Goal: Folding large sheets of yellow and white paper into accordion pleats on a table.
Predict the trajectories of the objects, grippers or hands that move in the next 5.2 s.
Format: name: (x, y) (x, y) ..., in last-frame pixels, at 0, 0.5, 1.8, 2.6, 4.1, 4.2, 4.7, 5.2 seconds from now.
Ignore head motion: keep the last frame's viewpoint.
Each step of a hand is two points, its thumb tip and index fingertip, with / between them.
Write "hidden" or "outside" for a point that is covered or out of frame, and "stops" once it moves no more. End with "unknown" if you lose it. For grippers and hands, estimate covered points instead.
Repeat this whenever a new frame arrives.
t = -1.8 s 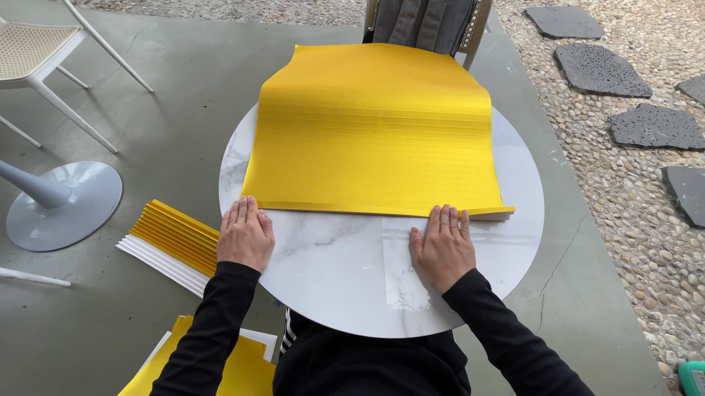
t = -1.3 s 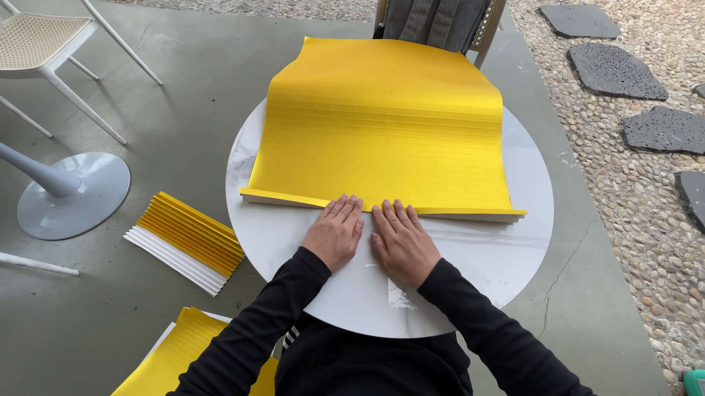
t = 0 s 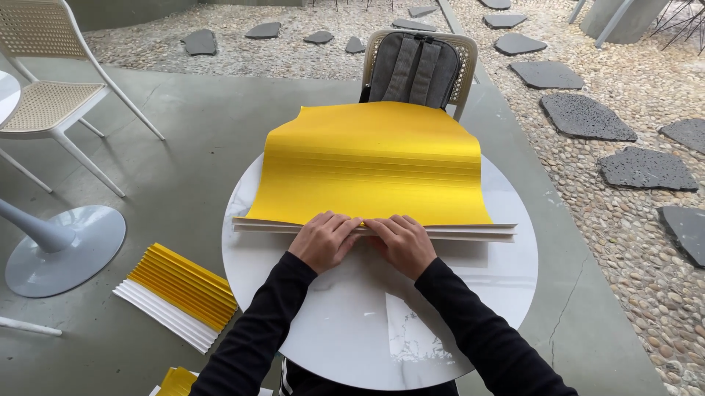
large yellow and white paper sheet: (372, 172) (373, 173) (384, 173) (405, 175) (426, 178) (426, 178) (427, 177) (413, 174)
left hand: (359, 238)/(361, 224) (356, 246)/(359, 235) (353, 242)/(354, 236) (350, 242)/(349, 237) (345, 243)/(344, 239) (345, 243)/(344, 239) (339, 240)/(334, 234) (356, 246)/(353, 241)
right hand: (369, 237)/(366, 223) (370, 242)/(363, 233) (372, 243)/(368, 236) (376, 243)/(373, 237) (368, 244)/(366, 238) (364, 244)/(361, 238) (369, 237)/(367, 231) (364, 245)/(359, 241)

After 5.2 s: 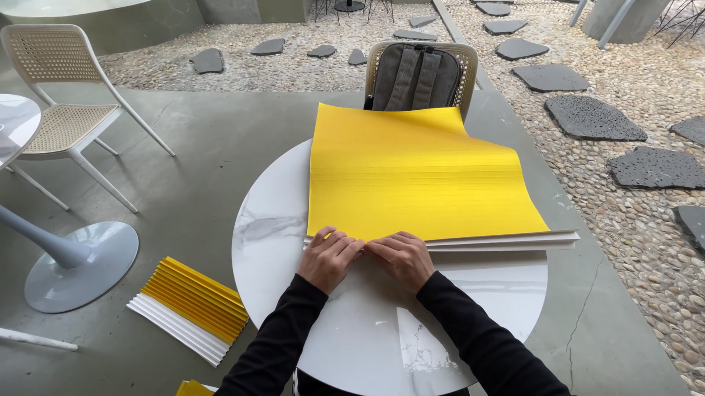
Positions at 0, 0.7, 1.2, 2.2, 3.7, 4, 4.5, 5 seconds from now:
large yellow and white paper sheet: (416, 179) (387, 180) (367, 185) (349, 186) (352, 185) (368, 72) (352, 109) (369, 170)
left hand: (362, 252)/(359, 247) (352, 252)/(346, 251) (355, 256)/(356, 250) (363, 258)/(366, 252) (367, 247)/(369, 237) (327, 157)/(319, 149) (304, 205)/(288, 192) (341, 273)/(345, 250)
right hand: (370, 251)/(365, 247) (386, 246)/(384, 243) (387, 248)/(383, 245) (400, 255)/(398, 250) (489, 237)/(510, 220) (446, 248)/(454, 226) (450, 230)/(444, 226) (489, 244)/(512, 239)

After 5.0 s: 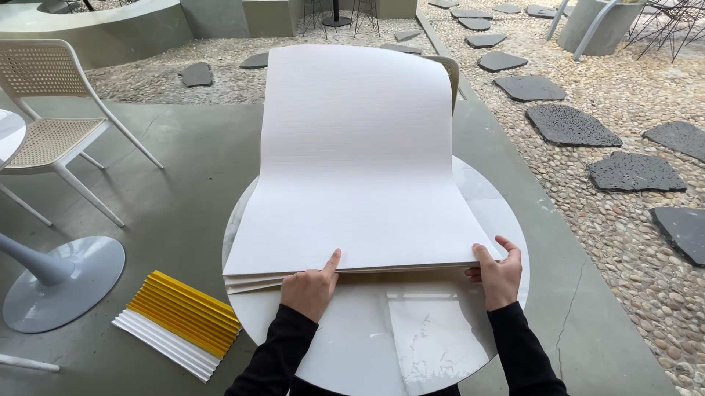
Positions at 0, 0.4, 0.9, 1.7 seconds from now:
large yellow and white paper sheet: (358, 176) (365, 208) (357, 207) (384, 213)
left hand: (333, 278)/(337, 255) (354, 268)/(363, 260) (338, 266)/(346, 264) (360, 280)/(369, 277)
right hand: (475, 245)/(497, 239) (389, 282)/(385, 259) (365, 267)/(367, 262) (382, 280)/(376, 275)

